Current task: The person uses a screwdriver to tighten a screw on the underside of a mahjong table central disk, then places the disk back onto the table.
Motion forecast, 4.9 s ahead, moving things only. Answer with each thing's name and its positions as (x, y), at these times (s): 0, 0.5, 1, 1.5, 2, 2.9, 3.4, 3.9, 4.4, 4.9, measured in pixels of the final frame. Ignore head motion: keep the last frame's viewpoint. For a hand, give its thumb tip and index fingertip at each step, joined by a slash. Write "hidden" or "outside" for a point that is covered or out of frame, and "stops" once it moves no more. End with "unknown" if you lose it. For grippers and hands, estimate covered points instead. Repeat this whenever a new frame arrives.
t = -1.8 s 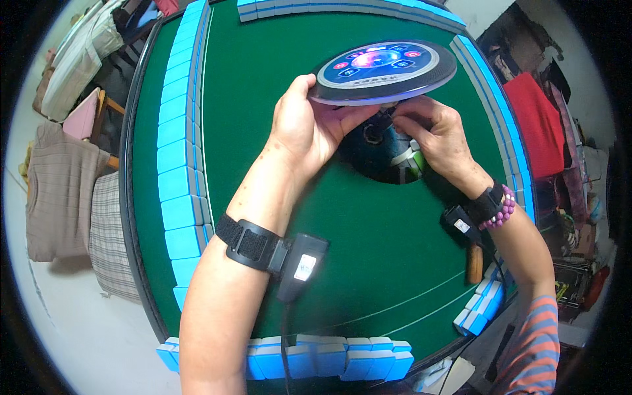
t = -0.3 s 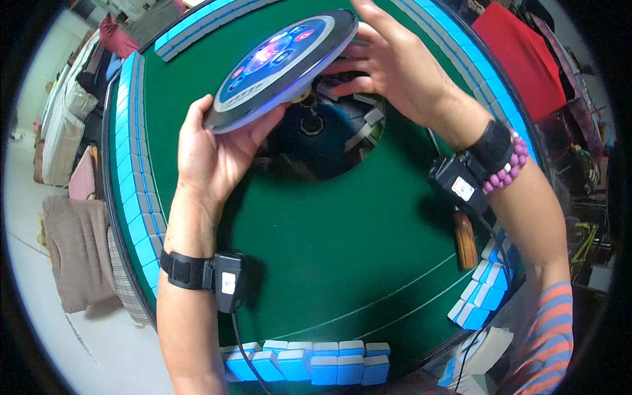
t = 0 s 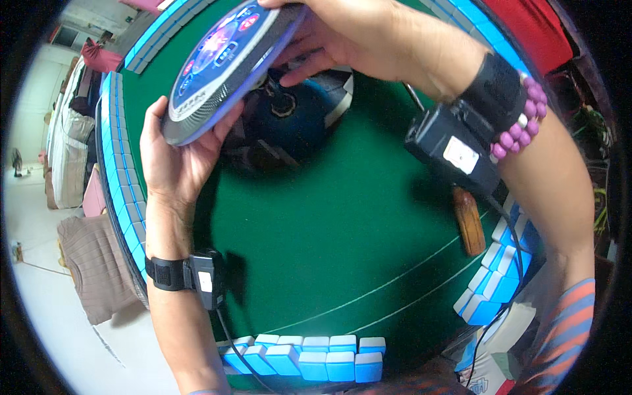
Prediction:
round illuminated mahjong table control disk: (231, 65) (228, 73) (226, 82) (225, 87) (221, 90) (205, 101) (224, 103) (218, 90) (220, 87) (217, 92)
left hand: (166, 94)/(208, 72) (159, 88)/(193, 72) (160, 80)/(194, 67) (162, 82)/(196, 67) (168, 77)/(197, 69) (167, 73)/(192, 62) unknown
right hand: outside/(254, 28) (292, 0)/(269, 39) (312, 11)/(284, 38) (297, 12)/(278, 36) (302, 9)/(286, 33) (303, 7)/(291, 32) (306, 14)/(293, 41) (305, 8)/(290, 41) (311, 2)/(293, 38) (307, 10)/(287, 53)

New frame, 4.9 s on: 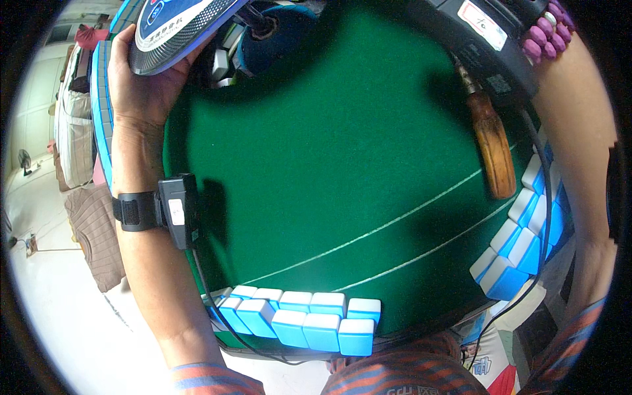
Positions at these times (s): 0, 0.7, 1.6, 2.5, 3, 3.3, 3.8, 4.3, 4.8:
round illuminated mahjong table control disk: (184, 22) (181, 27) outside outside outside outside outside outside outside
left hand: (142, 19)/(176, 3) (138, 27)/(173, 8) (128, 37)/(176, 13) (178, 23)/(209, 15) (178, 25)/(209, 19) (169, 19)/(212, 11) (114, 44)/(173, 19) (133, 35)/(181, 11) (143, 31)/(192, 5)
right hand: outside outside outside (515, 127)/(496, 96) (492, 125)/(473, 94) (532, 154)/(516, 107) (528, 276)/(551, 260) (526, 255)/(542, 238) (539, 262)/(557, 246)

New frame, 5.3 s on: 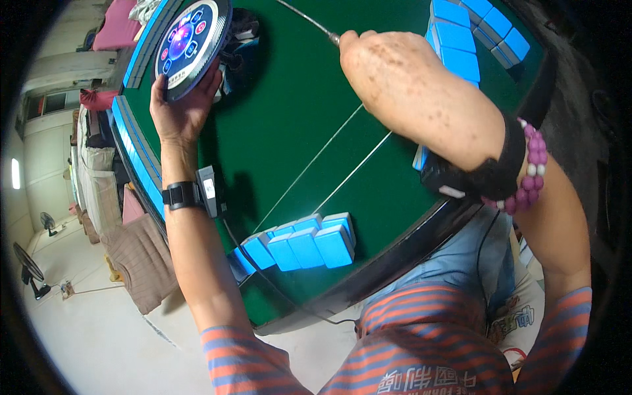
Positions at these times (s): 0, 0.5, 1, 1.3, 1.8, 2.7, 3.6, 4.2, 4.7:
wooden-handled screwdriver: (344, 44) (285, 102) (283, 103) (281, 98) (279, 97) (275, 89) (272, 94) (271, 88) (266, 86)
right hand: (364, 72)/(359, 51) (304, 122)/(311, 106) (303, 123)/(300, 99) (297, 117)/(297, 97) (293, 115)/(294, 95) (302, 106)/(295, 80) (272, 105)/(278, 104) (279, 101)/(288, 96) (258, 94)/(274, 87)

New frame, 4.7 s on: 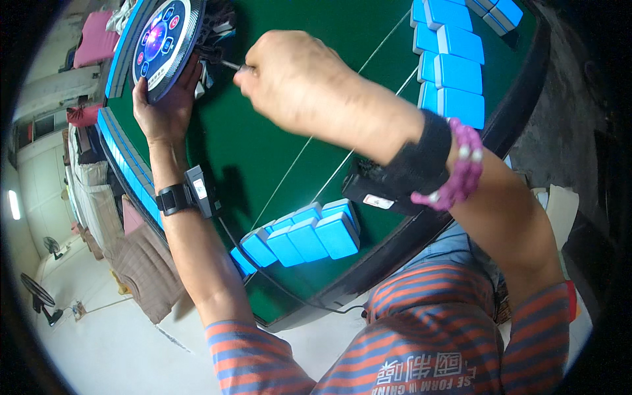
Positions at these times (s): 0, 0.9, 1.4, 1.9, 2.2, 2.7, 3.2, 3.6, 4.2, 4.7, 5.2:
wooden-handled screwdriver: (251, 72) (270, 75) (264, 75) (251, 74) (246, 75) (256, 70) (241, 69) (254, 63) (243, 66) (269, 70) (268, 68)
right hand: (242, 81)/(260, 72) (276, 84)/(289, 77) (269, 84)/(280, 75) (249, 78)/(266, 98) (241, 83)/(258, 98) (255, 72)/(273, 82) (268, 89)/(269, 77) (265, 77)/(269, 72) (275, 92)/(273, 73) (286, 78)/(298, 70) (297, 81)/(299, 69)

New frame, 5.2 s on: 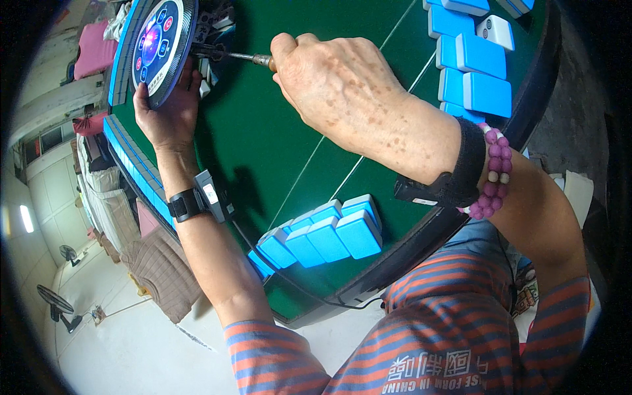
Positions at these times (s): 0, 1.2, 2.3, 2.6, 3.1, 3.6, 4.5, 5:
wooden-handled screwdriver: (271, 62) (254, 76) (252, 56) (248, 67) (231, 63) (247, 67) (242, 55) (246, 68)
right hand: (303, 74)/(304, 61) (253, 64)/(262, 94) (279, 71)/(284, 67) (243, 77)/(264, 90) (265, 90)/(269, 89) (235, 78)/(255, 91) (279, 92)/(280, 84) (255, 76)/(267, 84)

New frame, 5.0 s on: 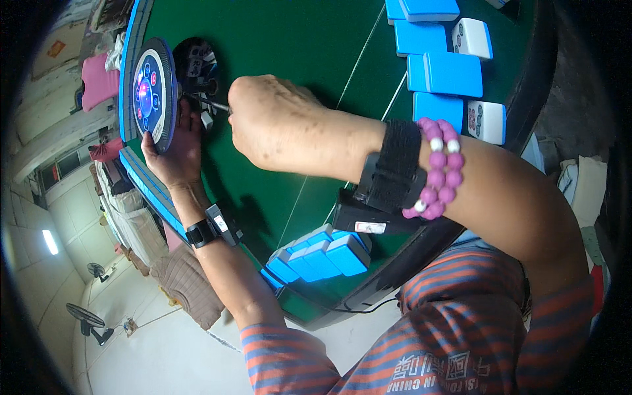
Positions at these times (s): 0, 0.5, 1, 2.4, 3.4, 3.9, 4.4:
wooden-handled screwdriver: (232, 110) (232, 112) (320, 159) (322, 189) (315, 194) (315, 203) (315, 203)
left hand: (146, 133)/(164, 99) (146, 131)/(166, 94) (145, 134)/(164, 98) (137, 144)/(159, 122) (140, 133)/(167, 109) (142, 137)/(157, 111) (142, 138)/(157, 113)
right hand: (242, 117)/(255, 121) (230, 125)/(254, 144) (329, 177)/(335, 167) (340, 213)/(321, 174) (347, 219)/(323, 177) (347, 228)/(322, 181) (344, 226)/(320, 179)

